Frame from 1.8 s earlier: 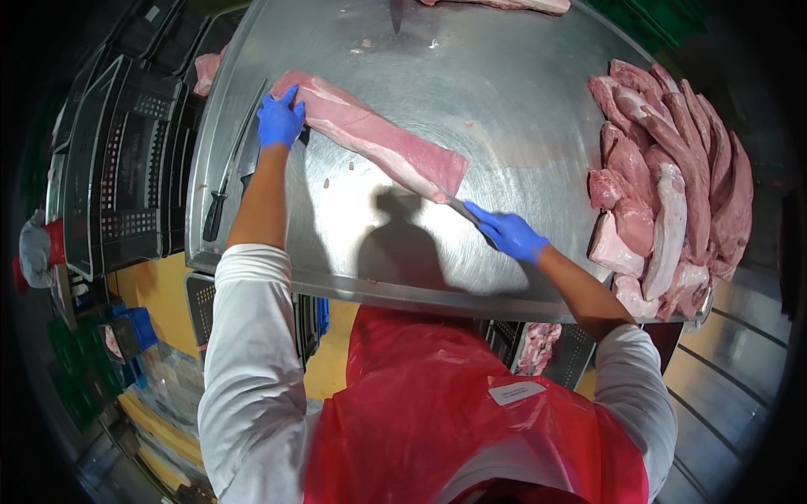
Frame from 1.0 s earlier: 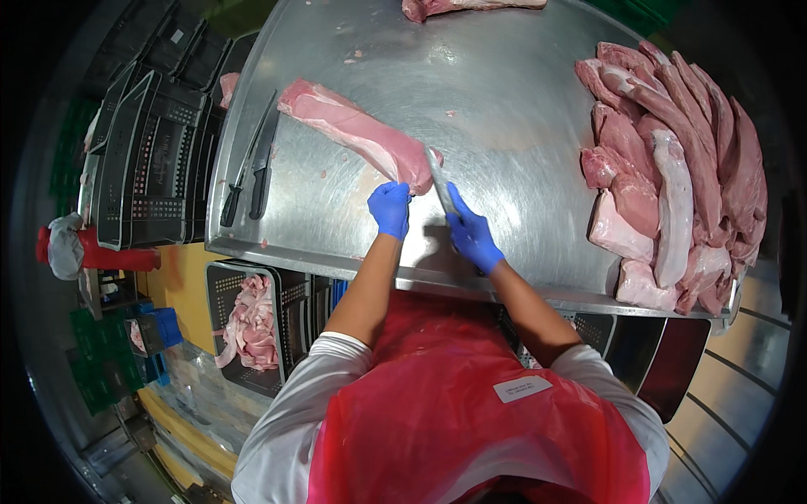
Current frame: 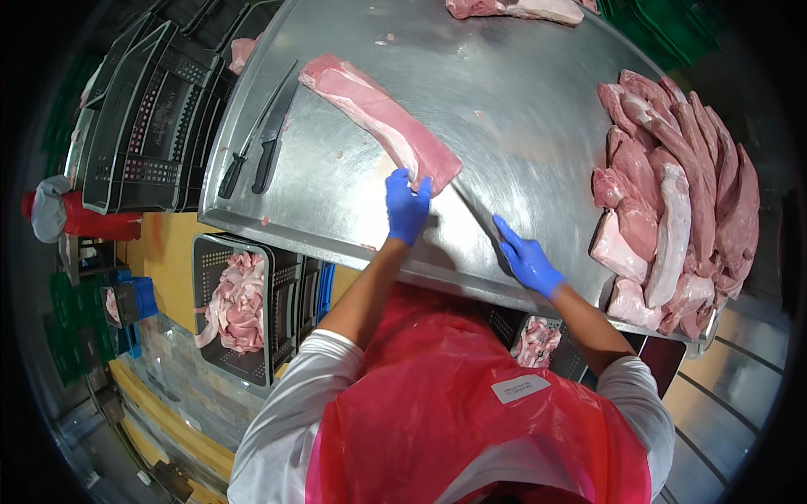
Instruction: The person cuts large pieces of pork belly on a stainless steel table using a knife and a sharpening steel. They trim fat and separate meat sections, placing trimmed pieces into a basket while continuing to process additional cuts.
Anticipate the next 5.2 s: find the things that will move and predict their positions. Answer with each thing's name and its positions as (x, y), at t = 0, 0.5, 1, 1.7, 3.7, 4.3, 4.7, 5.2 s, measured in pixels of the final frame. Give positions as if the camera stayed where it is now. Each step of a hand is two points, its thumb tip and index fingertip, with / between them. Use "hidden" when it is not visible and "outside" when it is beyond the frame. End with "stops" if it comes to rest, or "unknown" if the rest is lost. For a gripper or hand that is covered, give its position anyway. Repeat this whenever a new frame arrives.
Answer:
slim black-handled knife: (487, 227) (430, 169) (419, 142) (385, 182) (344, 129) (410, 116) (417, 111) (418, 120)
long lean pink pork loin: (382, 121) (384, 117) (380, 112) (368, 110) stops
curved pale pork fat trimming: (208, 331) (208, 331) (208, 331) (208, 331) (208, 331) (206, 328) (207, 327) (290, 298)
left hand: (422, 179)/(409, 172) (421, 184)/(419, 191) (436, 170)/(427, 173) (471, 150)/(456, 164) (280, 201)/(282, 194) (212, 302)/(204, 324) (212, 311)/(202, 325) (282, 302)/(289, 306)
right hand: (503, 246)/(498, 218) (432, 195)/(439, 166) (409, 198)/(405, 190) (378, 202)/(400, 168) (359, 137)/(342, 110) (406, 130)/(411, 99) (415, 126)/(421, 94) (415, 130)/(422, 98)

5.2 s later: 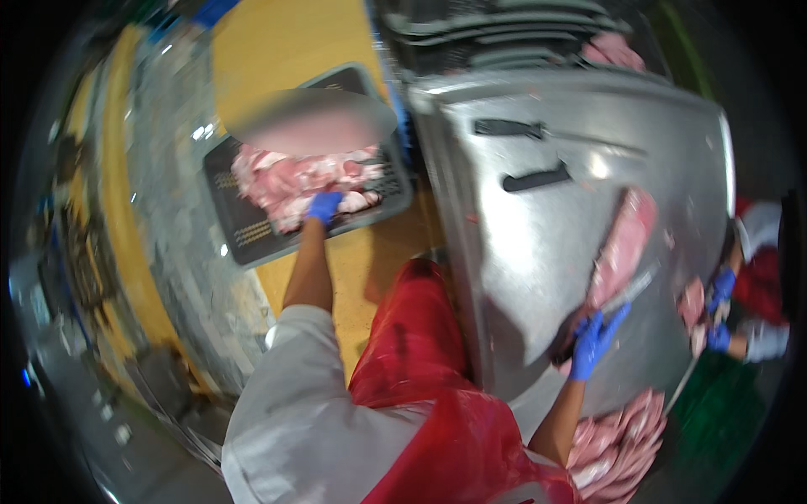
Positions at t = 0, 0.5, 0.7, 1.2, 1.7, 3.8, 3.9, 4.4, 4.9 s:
slim black-handled knife: (605, 311) (606, 270) (594, 273) (593, 304) (585, 286) (593, 212) (576, 220) (574, 307) (556, 280)
thin pink pork trimming: hidden hidden hidden hidden (588, 240) (597, 258) (536, 214) hidden hidden
left hand: (336, 196)/(335, 202) (553, 246)/(562, 237) (584, 255)/(587, 249) (589, 246)/(585, 240) (584, 244)/(580, 237) (595, 275)/(593, 270) (519, 198)/(530, 195) (318, 152)/(316, 155) (430, 98)/(435, 90)
right hand: (596, 315)/(624, 307) (597, 288)/(618, 266) (589, 295)/(609, 269) (573, 336)/(599, 311) (583, 301)/(603, 272) (573, 240)/(600, 221) (565, 240)/(589, 224) (574, 306)/(591, 311) (550, 281)/(568, 271)

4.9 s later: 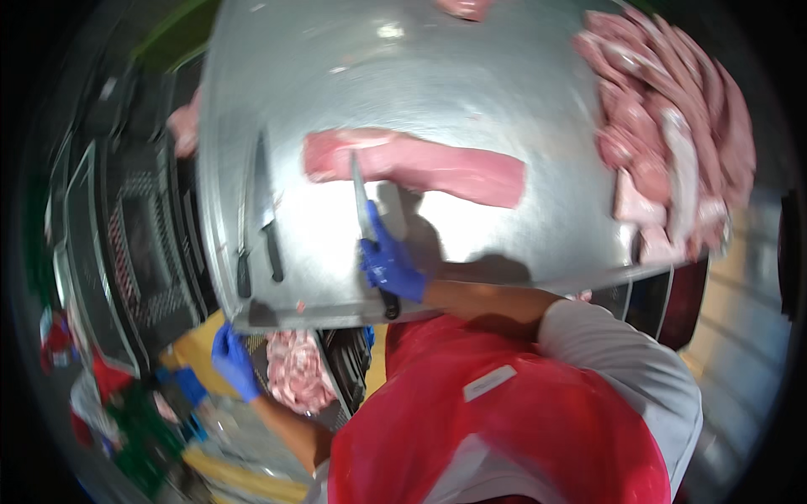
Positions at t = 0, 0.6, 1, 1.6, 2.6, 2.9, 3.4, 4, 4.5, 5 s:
slim black-handled knife: (366, 227) (382, 190) (378, 203) (400, 208) (320, 220) (389, 210) (432, 140) (428, 195) (409, 238) (487, 167)
long lean pink pork loin: (416, 165) (416, 165) (416, 165) (416, 165) (416, 165) (416, 165) (409, 161) (405, 180) (297, 223) (95, 339)
left hand: (230, 336)/(228, 327) (219, 269)/(221, 259) (239, 282)/(240, 274) (275, 229)/(275, 218) (322, 150)/(322, 148) (221, 338)/(217, 335) (390, 180)/(391, 123) (379, 198)/(370, 172) (280, 235)/(264, 200) (118, 258)/(104, 252)
right hand: (362, 239)/(361, 210) (394, 170)/(373, 193) (371, 206)/(390, 168) (394, 226)/(407, 186) (307, 205)/(305, 172) (383, 214)/(393, 180) (435, 154)/(438, 117) (439, 216)/(441, 177) (426, 256)/(405, 215) (480, 192)/(475, 155)

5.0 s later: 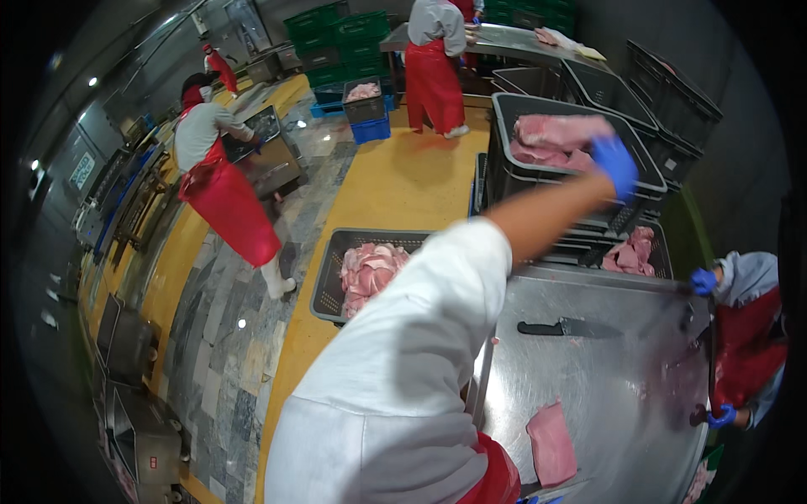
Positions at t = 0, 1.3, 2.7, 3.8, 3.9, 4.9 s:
slim black-handled knife: (555, 493) outside outside outside outside outside
short lean pork loin piece: (551, 444) (616, 165) hidden hidden hidden hidden
pork loin with white fat cap: hidden hidden outside outside outside (531, 465)
left hand: (612, 206)/(617, 191) (609, 182)/(620, 163) unknown
right hand: (540, 488)/(563, 484) outside outside outside outside outside

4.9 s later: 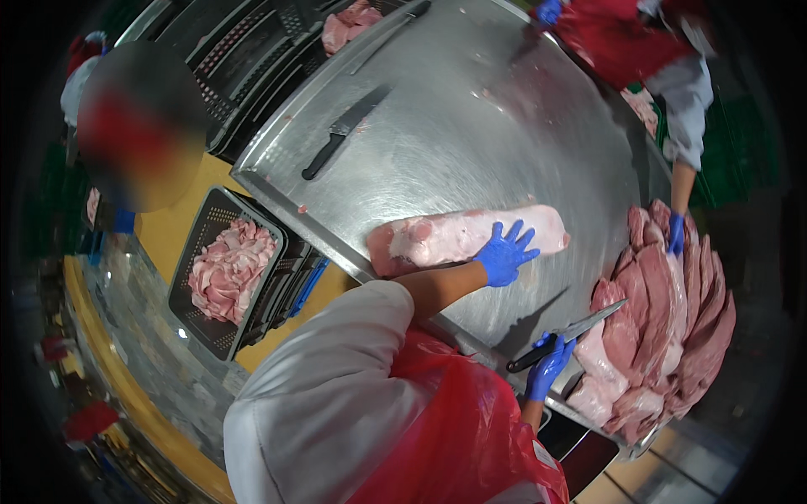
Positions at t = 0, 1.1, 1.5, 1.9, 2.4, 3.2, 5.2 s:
slim black-handled knife: (565, 335) (282, 139) stops
wide-bladed butcher knife: (345, 129) (344, 127) (400, 150) (520, 176) (542, 296) (492, 353) (569, 311)
sharpening steel: (388, 38) (388, 38) (387, 30) (408, 101) (399, 137) (502, 281) (485, 332)
left hand: (515, 272)/(534, 251) (280, 165)/(274, 156) (374, 64)/(371, 64) (404, 105)/(407, 95) (372, 131)/(381, 105) (407, 239)/(392, 235) (395, 384)/(383, 368)
right hand: (560, 336)/(562, 329) (329, 163)/(355, 153) (412, 214)/(411, 207) (503, 245)/(509, 240) (515, 321)/(513, 319) (491, 370)/(492, 368) (552, 309)/(571, 288)

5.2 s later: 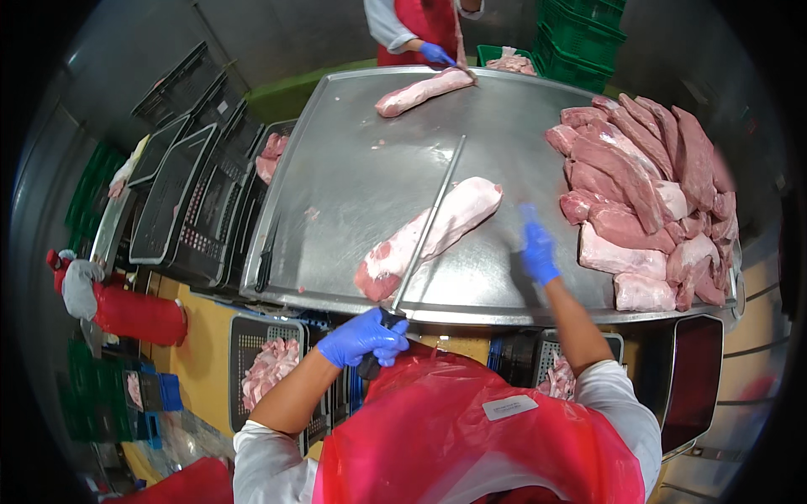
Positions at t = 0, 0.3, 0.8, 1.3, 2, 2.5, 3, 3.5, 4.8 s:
wide-bladed butcher knife: (530, 227) (547, 248) (456, 259) (449, 255) (437, 268) (494, 207) (505, 245) (568, 284) (496, 224)
sharpening steel: (421, 246) (416, 224) (344, 202) (316, 231) (412, 260) (398, 242) (300, 229) (305, 179) (305, 179)
pork loin with white fat cap: (429, 236) (429, 236) (429, 236) (429, 236) (429, 236) (429, 236) (429, 236) (429, 236) (424, 208)
left hand: (407, 345)/(390, 336) (360, 271)/(352, 267) (309, 263)/(308, 256) (313, 291)/(313, 291) (424, 328)/(413, 335) (356, 292)/(350, 286) (296, 256)/(294, 252) (338, 226)/(324, 211) (436, 234)/(428, 218)
right hand: (523, 240)/(520, 212) (529, 269)/(524, 265) (469, 243)/(473, 243) (483, 254)/(488, 255) (449, 280)/(437, 266) (484, 238)/(479, 235) (516, 269)/(518, 269) (557, 309)/(555, 314) (502, 244)/(503, 223)

